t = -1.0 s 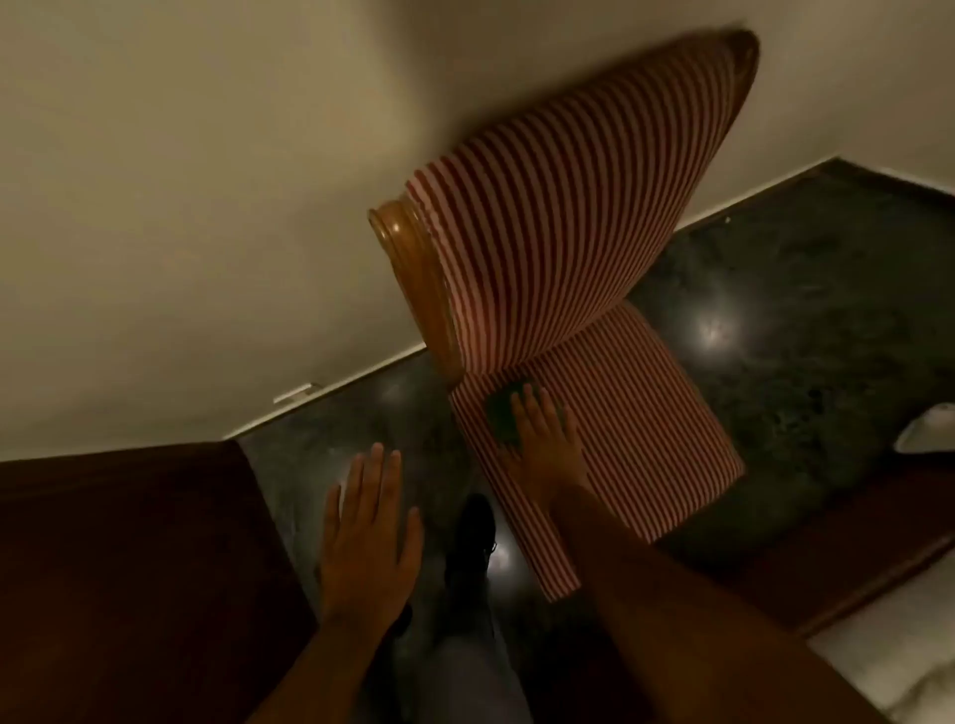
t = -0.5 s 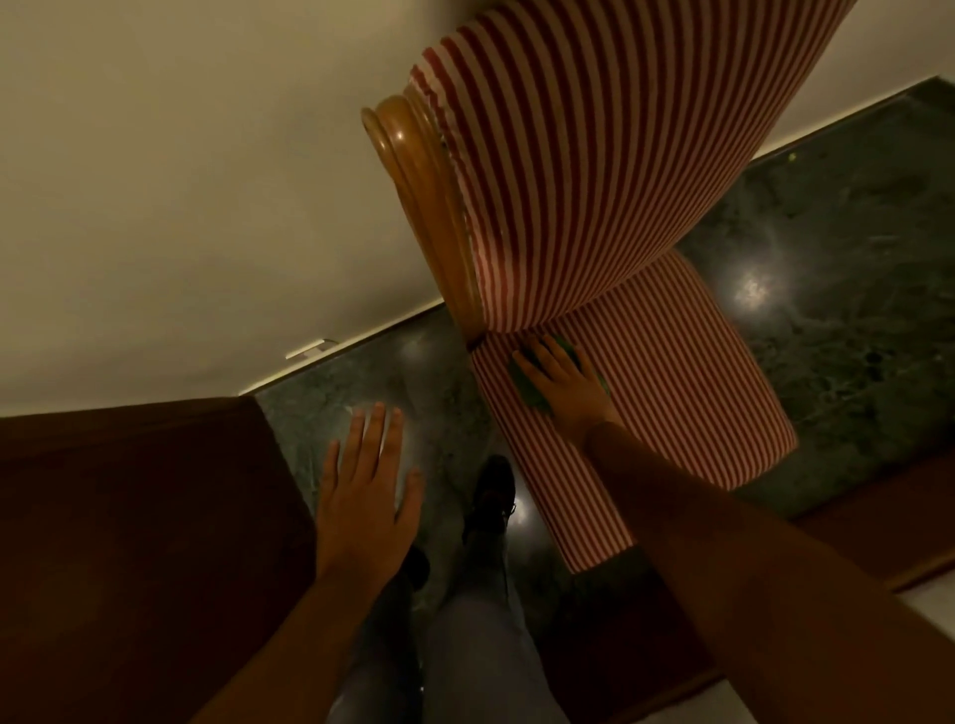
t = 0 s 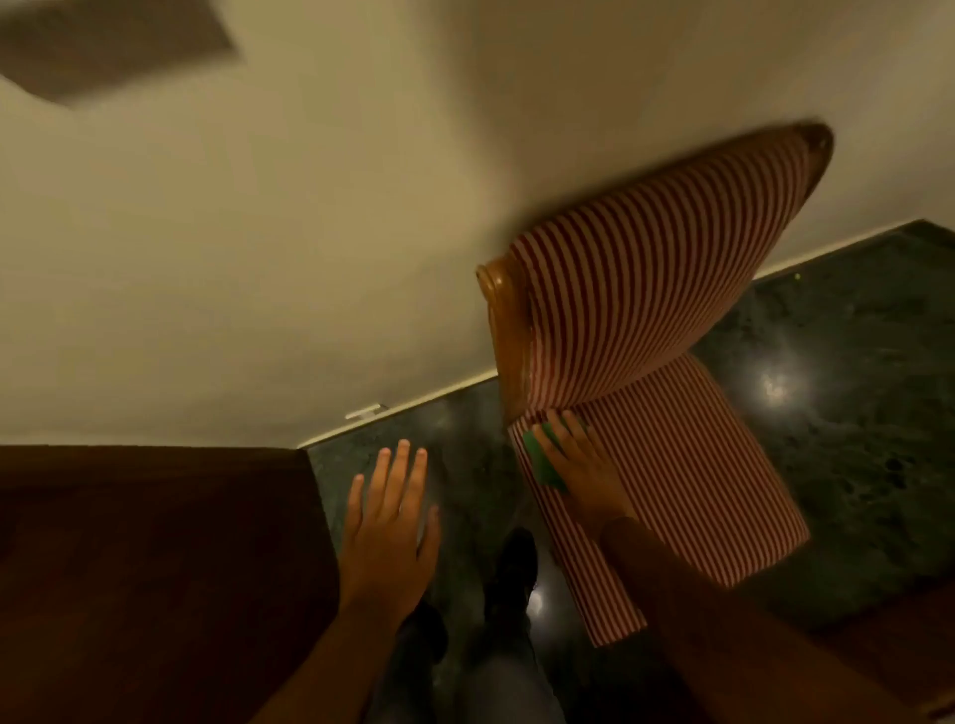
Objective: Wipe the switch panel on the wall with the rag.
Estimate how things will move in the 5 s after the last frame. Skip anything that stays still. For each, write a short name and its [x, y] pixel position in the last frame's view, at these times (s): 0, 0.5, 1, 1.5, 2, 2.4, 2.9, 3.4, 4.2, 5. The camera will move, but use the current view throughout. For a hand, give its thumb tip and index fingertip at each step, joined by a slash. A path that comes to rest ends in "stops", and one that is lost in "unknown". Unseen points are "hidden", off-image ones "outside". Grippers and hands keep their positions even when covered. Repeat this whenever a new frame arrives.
green rag: [546, 454] [418, 387] outside outside outside outside outside outside outside outside
left hand: [432, 507]/[414, 456] [294, 440]/[242, 344] unknown
right hand: [566, 464]/[542, 422] [466, 436]/[408, 332] unknown

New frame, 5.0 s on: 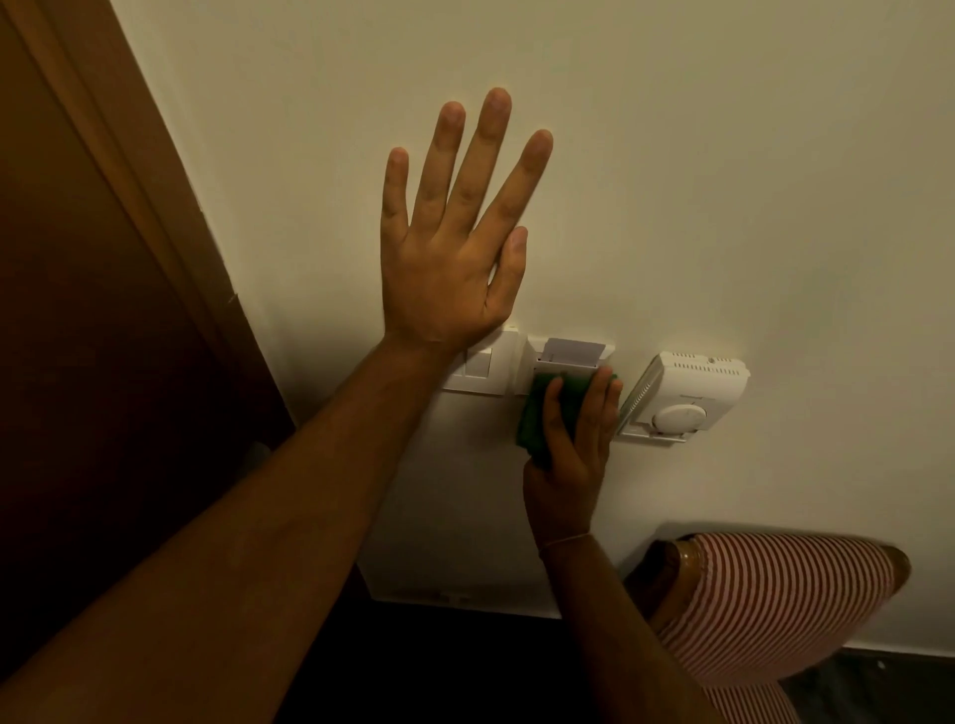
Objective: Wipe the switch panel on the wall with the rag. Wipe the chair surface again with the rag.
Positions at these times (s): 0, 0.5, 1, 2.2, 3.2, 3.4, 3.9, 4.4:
green rag: [558, 413] [559, 404] [558, 405] [518, 404] [575, 414] [575, 416] [575, 430] [625, 610]
left hand: [506, 218]/[512, 131] [503, 218]/[512, 130] [503, 219]/[512, 131] [499, 217]/[507, 129] [502, 218]/[511, 128] [506, 218]/[514, 127] [496, 435]/[487, 366] [554, 607]/[548, 543]
right hand: [549, 418]/[566, 375] [548, 410]/[557, 365] [545, 413]/[551, 365] [504, 410]/[522, 365] [548, 421]/[590, 380] [557, 419]/[585, 380] [558, 450]/[580, 387] [626, 646]/[623, 576]

